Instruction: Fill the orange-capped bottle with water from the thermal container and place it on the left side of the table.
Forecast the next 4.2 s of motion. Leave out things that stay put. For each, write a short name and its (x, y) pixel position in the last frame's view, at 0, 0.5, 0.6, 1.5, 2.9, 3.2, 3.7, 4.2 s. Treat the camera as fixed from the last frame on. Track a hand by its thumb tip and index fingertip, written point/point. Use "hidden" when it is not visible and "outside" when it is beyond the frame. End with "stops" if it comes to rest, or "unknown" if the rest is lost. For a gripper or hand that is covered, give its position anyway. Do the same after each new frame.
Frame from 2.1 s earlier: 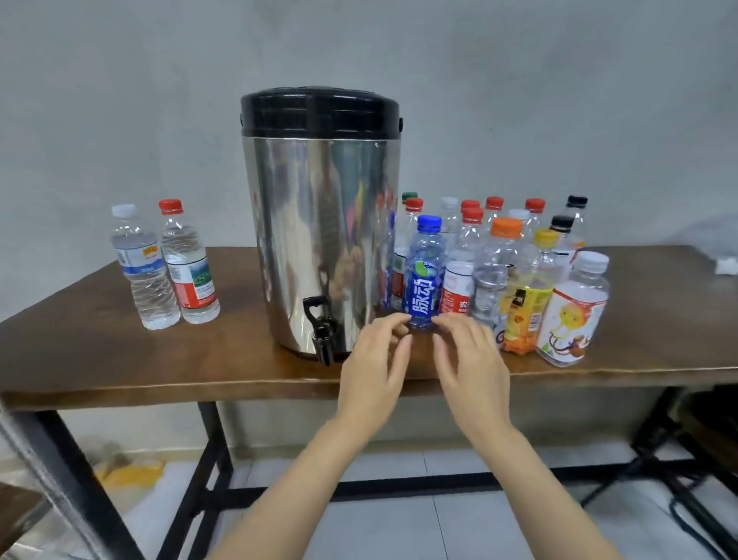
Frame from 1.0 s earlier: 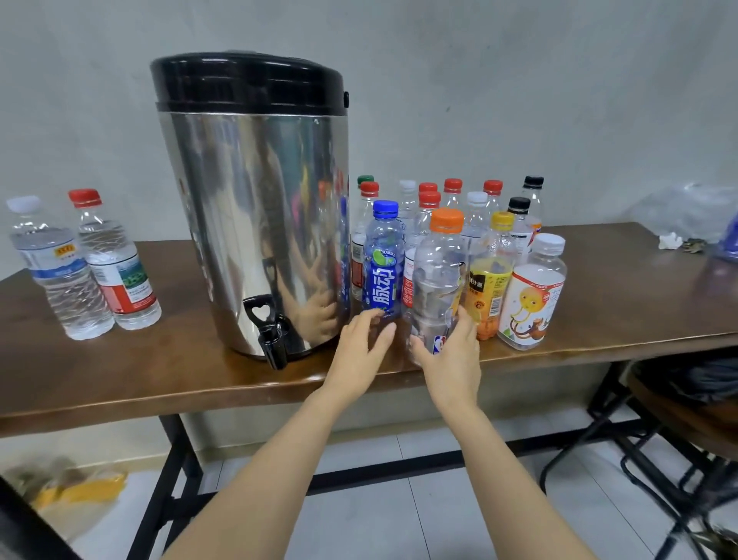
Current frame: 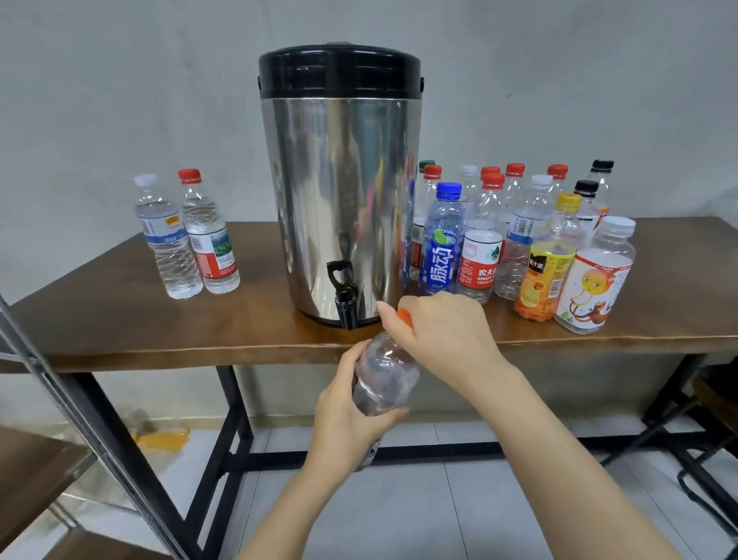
clear bottle with orange neck ring: (381, 390) (360, 424) (357, 421) (337, 402) (347, 389) stops
orange bottle cap: (404, 319) (379, 342) (376, 342) (414, 325) hidden (416, 323) stops
black dispenser tap lever: (340, 274) (340, 274) (340, 274) (340, 274) (344, 295) (344, 296) (353, 293) (353, 293)
left hand: (410, 412)/(379, 343) (393, 432)/(370, 378) (391, 428)/(369, 379) (366, 392)/(328, 356) (379, 370)/(341, 332) stops
right hand: (377, 301)/(415, 327) (381, 354)/(361, 332) (382, 355)/(357, 333) (408, 328)/(407, 306) (352, 296)/(351, 303) (325, 306)/(351, 311) (361, 303)/(358, 305) (360, 302)/(357, 303)

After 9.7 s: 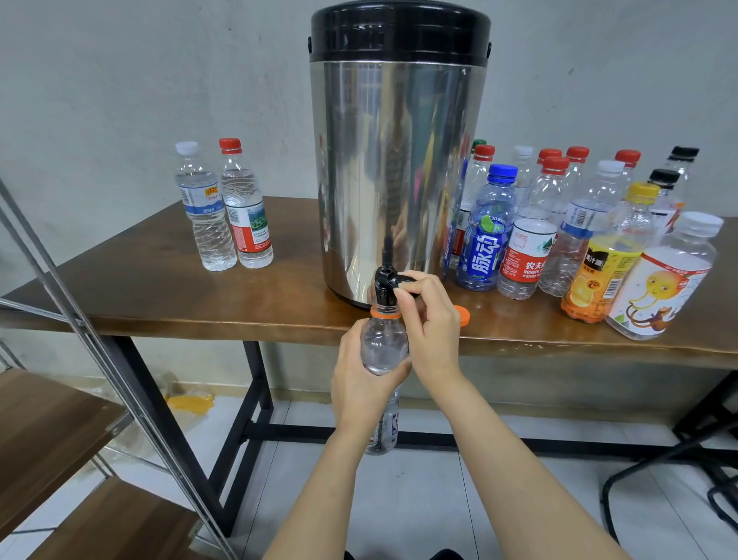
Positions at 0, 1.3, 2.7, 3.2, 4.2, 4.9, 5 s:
clear bottle with orange neck ring: (383, 380) (382, 380) (378, 377) (367, 410) (307, 408) (242, 343) (213, 303)
orange bottle cap: (461, 315) (461, 315) (455, 312) (444, 310) (332, 325) (229, 254) (191, 214)
black dispenser tap lever: (395, 278) (396, 279) (384, 257) stops
left hand: (414, 357)/(383, 320) (416, 357)/(383, 318) (408, 362)/(377, 321) (394, 405)/(366, 349) (361, 403)/(325, 332) (286, 322)/(233, 276) (254, 279)/(194, 240)
right hand: (402, 289)/(396, 289) (402, 290)/(399, 290) (435, 310)/(447, 288) (436, 325)/(428, 291) (325, 330)/(325, 309) (291, 262)/(288, 249) (283, 273)/(283, 261)

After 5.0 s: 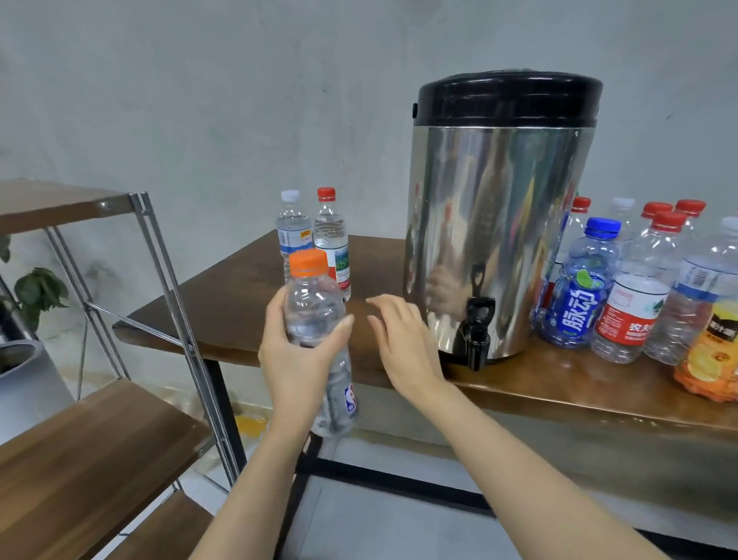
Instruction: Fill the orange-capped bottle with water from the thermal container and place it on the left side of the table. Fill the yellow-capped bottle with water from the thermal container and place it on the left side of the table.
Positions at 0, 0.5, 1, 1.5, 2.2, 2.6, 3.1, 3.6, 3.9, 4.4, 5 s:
clear bottle with orange neck ring: (321, 346) (267, 264) (250, 257) (259, 249) (275, 253) stops
orange bottle cap: (308, 262) (260, 204) (240, 200) (250, 195) stops
juice bottle with yellow-orange label: (717, 344) (717, 344) (717, 344) (717, 344) (717, 344) (717, 344) (709, 345) (641, 343) (535, 422) (479, 431) (440, 477)
yellow bottle cap: outside outside outside outside outside outside outside (733, 265) (591, 327) (531, 382) (538, 350)
left hand: (351, 323)/(302, 283) (292, 242)/(244, 224) (279, 280)/(222, 252) (279, 276)/(236, 259) (473, 323)/(481, 309) (598, 348)/(588, 329) (595, 351)/(584, 333) (694, 378)/(630, 305) (609, 429)/(562, 354) (525, 458)/(491, 382) (484, 454)/(451, 410)
right hand: (371, 316)/(369, 303) (338, 334)/(338, 321) (336, 335)/(342, 339) (337, 338)/(344, 341) (509, 357)/(499, 332) (692, 335)/(706, 307) (718, 281)/outside (660, 294)/(688, 240) (572, 352)/(573, 295) (505, 365)/(513, 364) (527, 358)/(520, 337)

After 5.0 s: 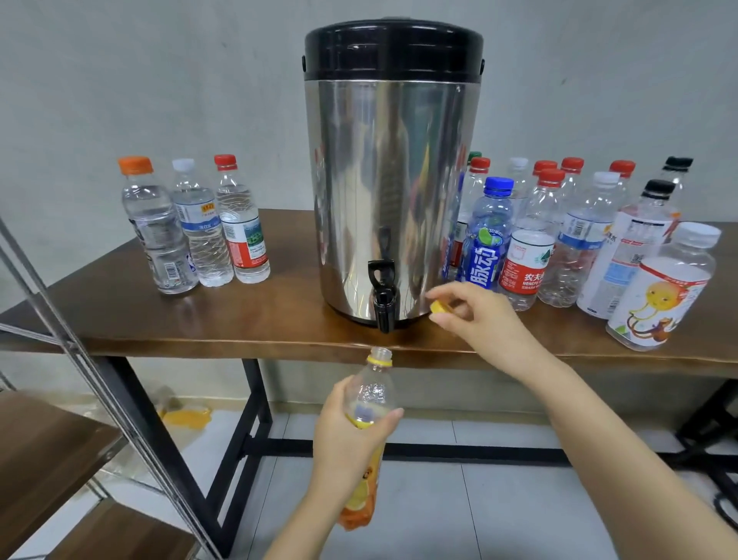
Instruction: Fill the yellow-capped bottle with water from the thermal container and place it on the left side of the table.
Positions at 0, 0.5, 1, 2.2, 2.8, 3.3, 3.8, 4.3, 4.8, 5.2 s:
juice bottle with yellow-orange label: (366, 439) (378, 400) stops
yellow bottle cap: (439, 307) (459, 329) hidden (465, 331) stops
black dispenser tap lever: (382, 274) (382, 274) (382, 274) (383, 291) (390, 294) stops
left hand: (399, 410)/(367, 375) (404, 381)/(368, 341) (411, 377)/(375, 339) stops
right hand: (433, 316)/(426, 297) (450, 330)/(450, 316) (424, 286)/(423, 271) (355, 315)/(372, 307) (401, 305)/(395, 299) stops

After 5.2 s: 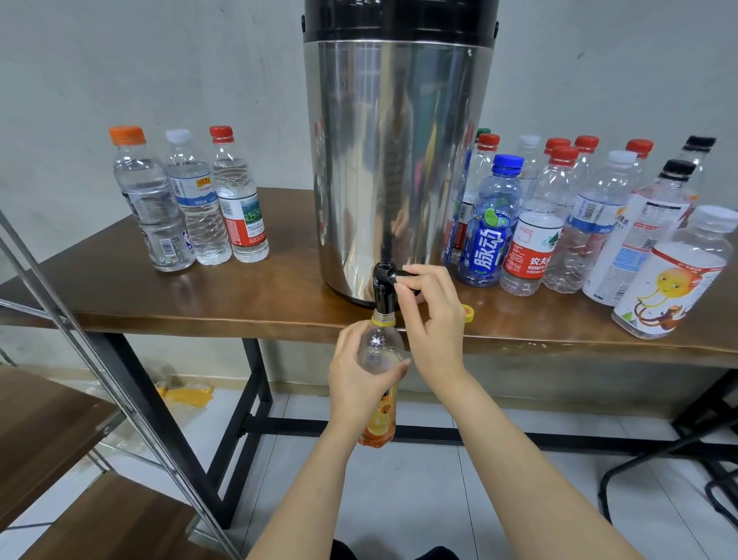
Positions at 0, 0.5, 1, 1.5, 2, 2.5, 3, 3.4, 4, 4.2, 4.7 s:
black dispenser tap lever: (394, 274) (394, 274) (395, 274) (395, 273) (394, 273) (394, 274) (394, 274) (394, 273) (393, 273) (384, 263) (380, 252)
right hand: (405, 282)/(397, 282) (404, 283)/(396, 281) (405, 283)/(397, 281) (405, 282)/(397, 281) (404, 282)/(397, 282) (405, 282)/(397, 282) (405, 283)/(397, 282) (405, 282)/(398, 282) (400, 277)/(402, 273) (370, 262)/(386, 266) (383, 249)/(380, 239)

